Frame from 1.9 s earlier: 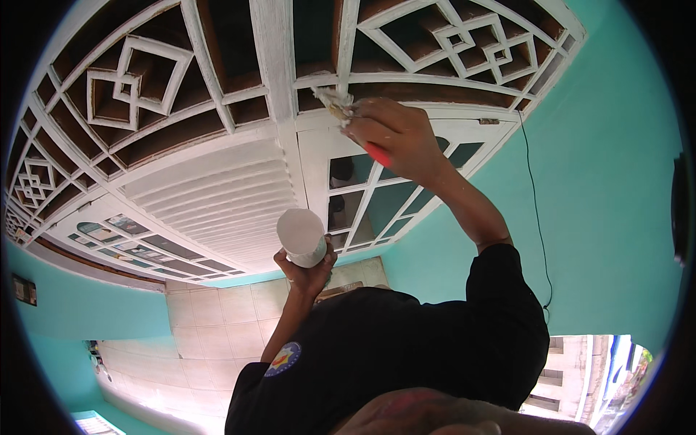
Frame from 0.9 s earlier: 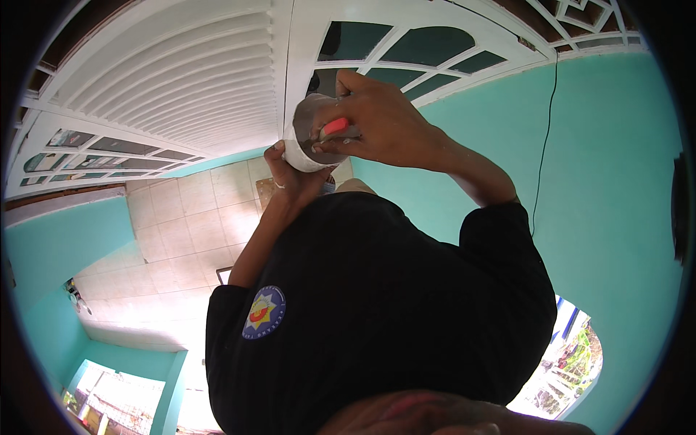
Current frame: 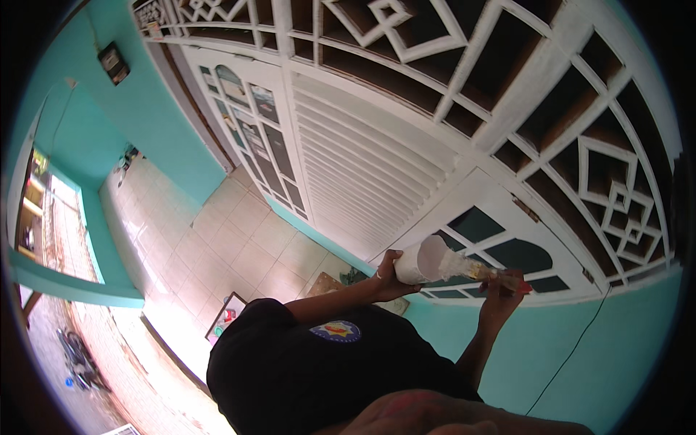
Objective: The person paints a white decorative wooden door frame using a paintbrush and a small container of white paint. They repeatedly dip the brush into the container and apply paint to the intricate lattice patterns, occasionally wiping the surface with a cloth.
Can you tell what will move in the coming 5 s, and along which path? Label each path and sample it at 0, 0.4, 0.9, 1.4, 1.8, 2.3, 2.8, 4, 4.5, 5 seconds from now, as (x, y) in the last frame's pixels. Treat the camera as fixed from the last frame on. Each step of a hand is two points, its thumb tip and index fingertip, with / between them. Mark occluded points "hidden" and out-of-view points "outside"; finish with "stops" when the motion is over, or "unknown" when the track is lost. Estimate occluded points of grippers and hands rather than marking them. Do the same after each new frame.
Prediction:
red-handled paintbrush: (484, 274) (481, 254) (480, 252) (482, 259) (496, 258) (628, 194) (603, 147) (563, 112) (550, 125) (545, 145)
small white paint container: (424, 261) (419, 250) (415, 247) (411, 242) (423, 239) (428, 239) (415, 241) (407, 248) (402, 249) (407, 253)
left hand: (404, 258)/(424, 258) (397, 243)/(415, 247) (391, 242)/(415, 243) (399, 241)/(420, 247) (407, 227)/(436, 240) (407, 226)/(441, 242) (395, 233)/(428, 240) (388, 238)/(417, 248) (380, 240)/(409, 243) (388, 248)/(414, 250)
right hand: (490, 275)/(494, 277) (497, 252)/(496, 253) (490, 249)/(495, 249) (489, 257)/(493, 260) (504, 256)/(506, 259) (636, 200)/(635, 196) (597, 152)/(598, 147) (562, 109)/(575, 111) (558, 126)/(554, 111) (560, 141)/(552, 129)

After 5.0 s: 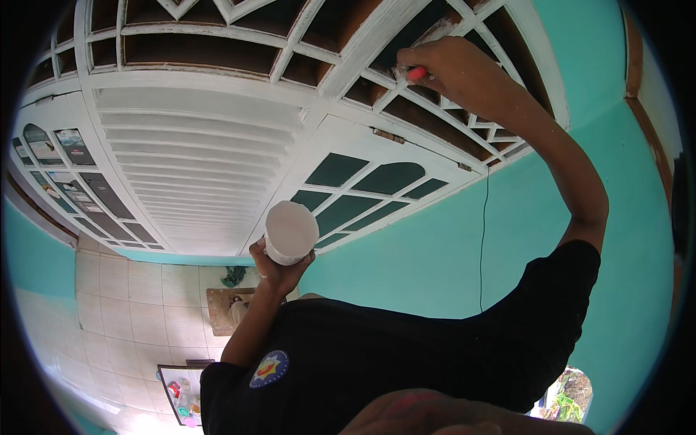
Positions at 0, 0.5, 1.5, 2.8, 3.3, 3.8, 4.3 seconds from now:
red-handled paintbrush: (411, 74) (418, 85) (411, 85) (411, 58) (413, 62) (426, 47) (449, 57)
left hand: (269, 239)/(295, 226) (288, 244)/(296, 229) (301, 250)/(298, 228) (265, 236)/(293, 222) stops
right hand: (427, 67)/(418, 57) (430, 81)/(416, 74) (424, 84)/(405, 73) (412, 53)/(411, 47) (417, 58)/(424, 56) (437, 50)/(435, 44) (448, 67)/(452, 58)

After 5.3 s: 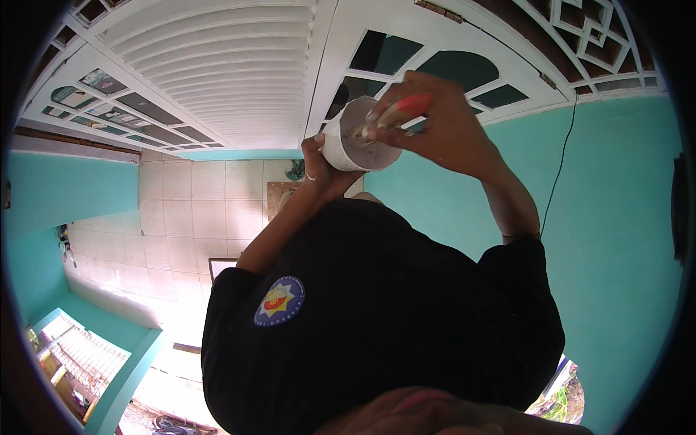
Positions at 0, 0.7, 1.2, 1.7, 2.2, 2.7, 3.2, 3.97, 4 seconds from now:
red-handled paintbrush: (386, 117) (481, 120) (501, 109) (487, 100) (447, 112) (472, 100) (475, 102) outside outside
small white paint container: (361, 136) (390, 124) (404, 118) (388, 111) (371, 118) (368, 117) (367, 111) (343, 104) (342, 105)
left hand: (320, 132)/(364, 118) (363, 123)/(390, 119) (383, 121)/(402, 112) (361, 114)/(385, 108) (335, 116)/(370, 111) (330, 115)/(366, 110) (325, 110)/(364, 106) (304, 104)/(350, 102) (304, 105)/(351, 103)
right hand: (380, 135)/(385, 115) (477, 116)/(490, 114) (499, 105)/(514, 106) (488, 90)/(504, 94) (438, 109)/(455, 110) (467, 89)/(486, 92) (483, 90)/(500, 95) outside outside

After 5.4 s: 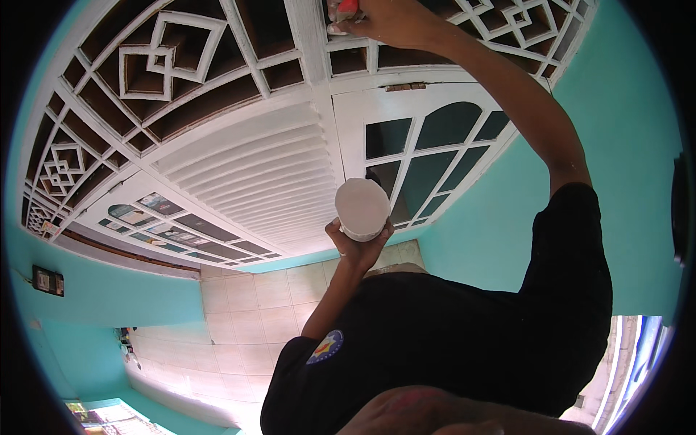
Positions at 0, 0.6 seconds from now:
red-handled paintbrush: (341, 13) (364, 19)
right hand: (348, 24)/(360, 11) (358, 5)/outside

